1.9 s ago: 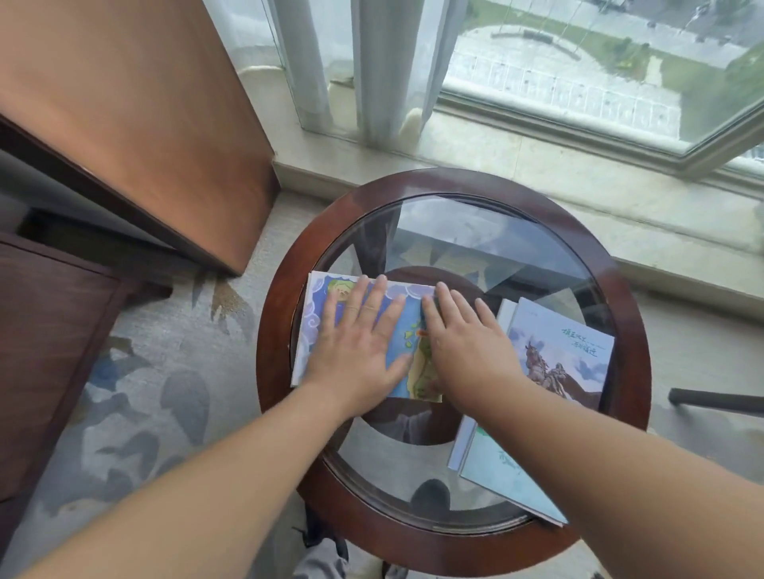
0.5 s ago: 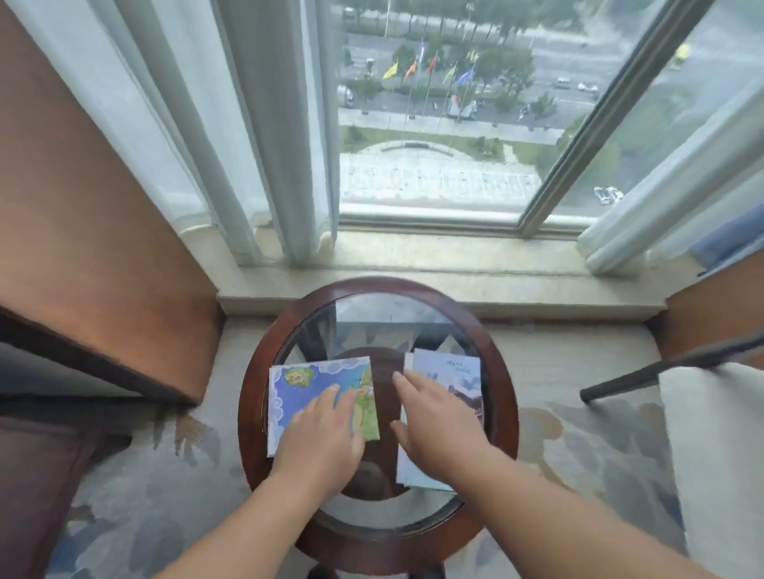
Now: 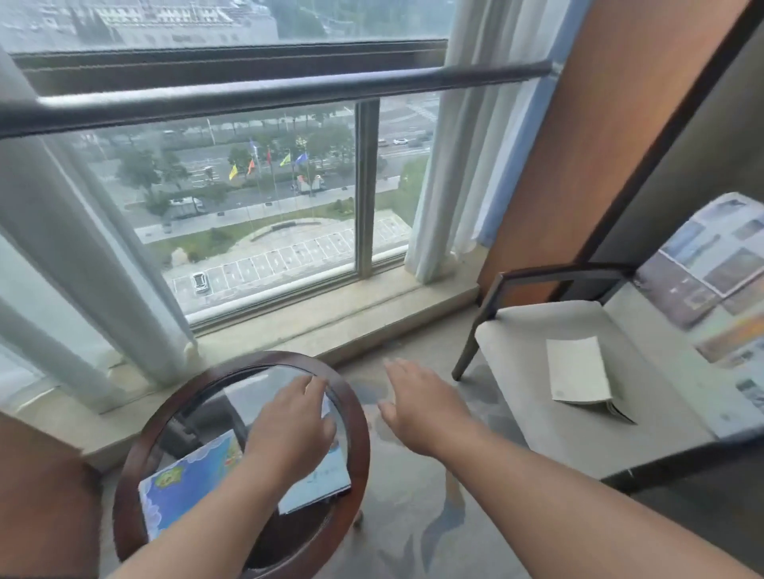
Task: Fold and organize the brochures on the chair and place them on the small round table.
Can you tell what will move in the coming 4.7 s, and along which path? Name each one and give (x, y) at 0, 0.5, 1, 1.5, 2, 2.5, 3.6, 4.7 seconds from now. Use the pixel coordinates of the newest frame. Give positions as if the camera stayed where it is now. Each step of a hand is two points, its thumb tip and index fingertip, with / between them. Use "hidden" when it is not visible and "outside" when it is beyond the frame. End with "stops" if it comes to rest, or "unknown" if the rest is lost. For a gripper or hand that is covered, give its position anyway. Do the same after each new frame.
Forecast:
cream booklet with food illustrations: (585, 374) (585, 374) (585, 374) (585, 374) (585, 374) (593, 375) (414, 355) (307, 438)
left hand: (332, 404)/(327, 369) (574, 386)/(558, 347) (641, 354)/(631, 326) (657, 353)/(645, 336) (621, 374)/(602, 363) (594, 382)/(581, 368) (406, 366)/(386, 349) (291, 442)/(265, 444)
right hand: (379, 393)/(384, 353) (625, 383)/(614, 358) (700, 364)/(690, 344) (696, 352)/(689, 334) (640, 372)/(634, 363) (629, 383)/(622, 372) (414, 348)/(419, 320) (317, 431)/(322, 398)

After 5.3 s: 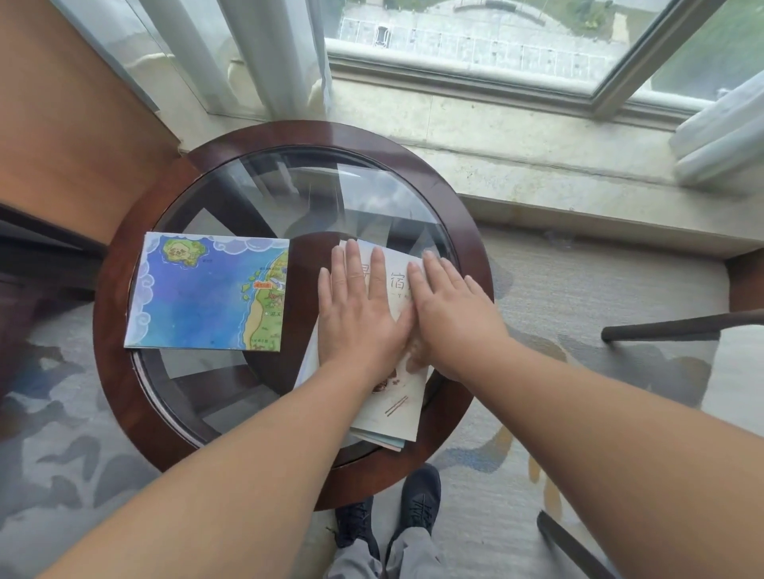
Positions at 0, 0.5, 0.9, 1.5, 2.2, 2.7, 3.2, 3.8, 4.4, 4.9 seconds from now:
cream booklet with food illustrations: (384, 346) (372, 339) (374, 339) (390, 395) hidden hidden hidden hidden hidden hidden
left hand: (412, 291)/(371, 242) (405, 399)/(368, 330) (424, 409)/(387, 339) (562, 432)/(543, 338) unknown
right hand: (404, 357)/(414, 253) (404, 360)/(415, 254) (408, 359)/(415, 253) (648, 480)/(659, 398) unknown

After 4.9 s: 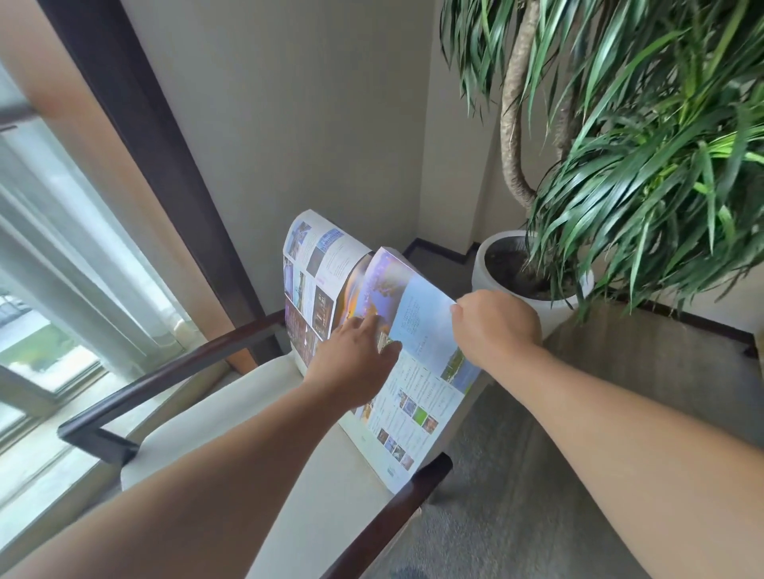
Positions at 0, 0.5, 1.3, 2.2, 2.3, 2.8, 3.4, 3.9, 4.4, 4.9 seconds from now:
fold-out brochure with landscape cover: (412, 364) (376, 335) (175, 357) (92, 428) (87, 426) (78, 414) (64, 395) (51, 380) (36, 364) (8, 369)
left hand: (396, 337)/(383, 319) (325, 304)/(332, 315) outside outside/(12, 420) outside outside outside outside outside outside
right hand: (463, 296)/(470, 315) (328, 343)/(358, 361) (244, 275)/(271, 267) (29, 352)/outside (46, 355)/(19, 357) (15, 361)/(26, 384) (54, 371)/(29, 377) (42, 362)/(2, 350) (20, 366)/(21, 353) outside/(15, 333)

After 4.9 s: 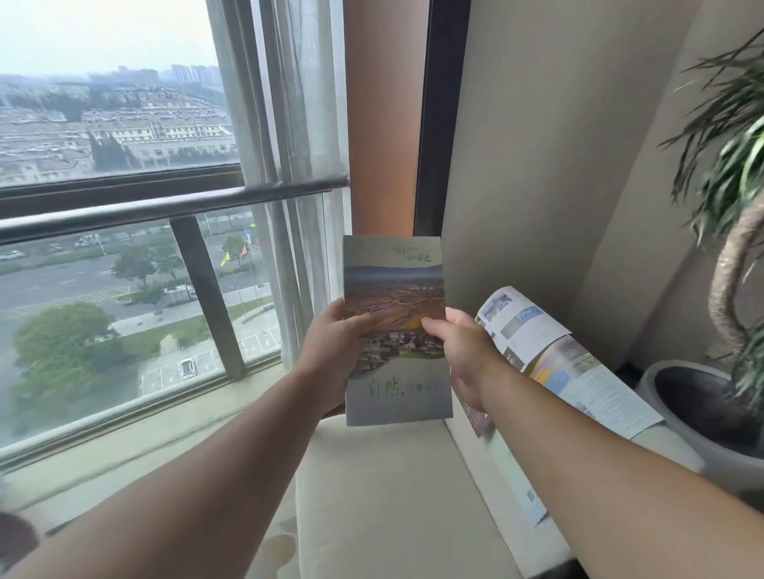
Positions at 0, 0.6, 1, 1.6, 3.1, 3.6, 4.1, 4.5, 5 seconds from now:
fold-out brochure with landscape cover: (396, 331) (163, 423) outside outside outside outside outside outside hidden
left hand: (388, 319)/(383, 304) (146, 413)/(141, 393) outside outside outside outside (30, 528)/(29, 489) (205, 477)/(206, 463) (440, 415)/(430, 414)
right hand: (420, 319)/(417, 312) (212, 386)/(202, 388) outside outside outside outside (42, 520)/(78, 484) (223, 483)/(244, 457) (483, 447)/(491, 437)

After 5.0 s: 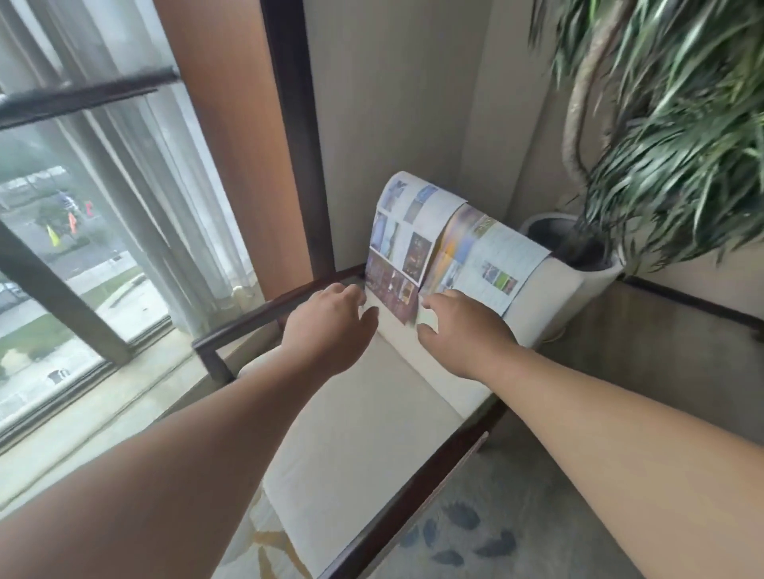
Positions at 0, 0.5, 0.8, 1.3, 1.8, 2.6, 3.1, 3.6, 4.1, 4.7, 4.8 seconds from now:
fold-out brochure with landscape cover: (477, 269) (477, 269) (477, 269) (488, 287) (477, 267) (466, 290) (470, 285) (433, 260) (332, 233) (216, 249) (203, 229)
left hand: (372, 303)/(361, 307) (478, 259)/(466, 256) (504, 246)/(491, 245) (524, 209)/(495, 228) (472, 224)/(473, 228) (430, 250)/(435, 248) (441, 258)/(442, 256) (453, 224)/(456, 220) (335, 214)/(335, 199) (115, 240)/(111, 249) (69, 227)/(67, 233)
right hand: (420, 318)/(424, 309) (518, 258)/(533, 244) (510, 256)/(532, 228) (526, 247)/(521, 234) (525, 228)/(529, 227) (516, 273)/(564, 250) (541, 267)/(549, 250) (462, 242)/(444, 226) (370, 198)/(348, 221) (190, 220)/(218, 202) (158, 203)/(219, 214)

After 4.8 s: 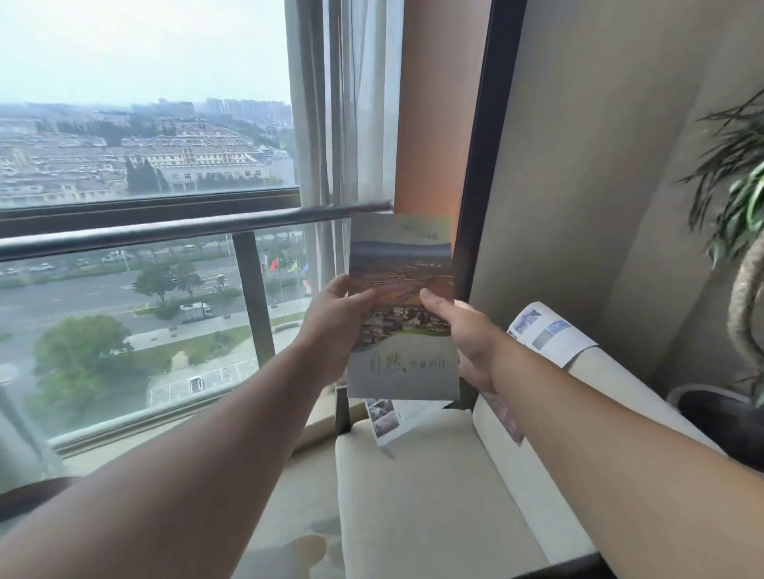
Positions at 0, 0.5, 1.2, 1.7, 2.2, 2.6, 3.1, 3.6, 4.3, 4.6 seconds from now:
fold-out brochure with landscape cover: (402, 308) (402, 318) (145, 422) outside outside outside outside outside stops
left hand: (379, 296)/(372, 297) (400, 297)/(381, 294) (107, 408)/(107, 393) outside outside outside (61, 545)/(41, 536) outside outside/(48, 564) (189, 482)/(187, 454)
right hand: (415, 295)/(425, 304) (413, 297)/(413, 290) (185, 390)/(176, 390) (37, 484)/(49, 474) (60, 567)/(73, 542) (64, 575)/(92, 525) outside/(71, 528) outside/(72, 527) (65, 560)/(92, 513) (203, 471)/(223, 442)

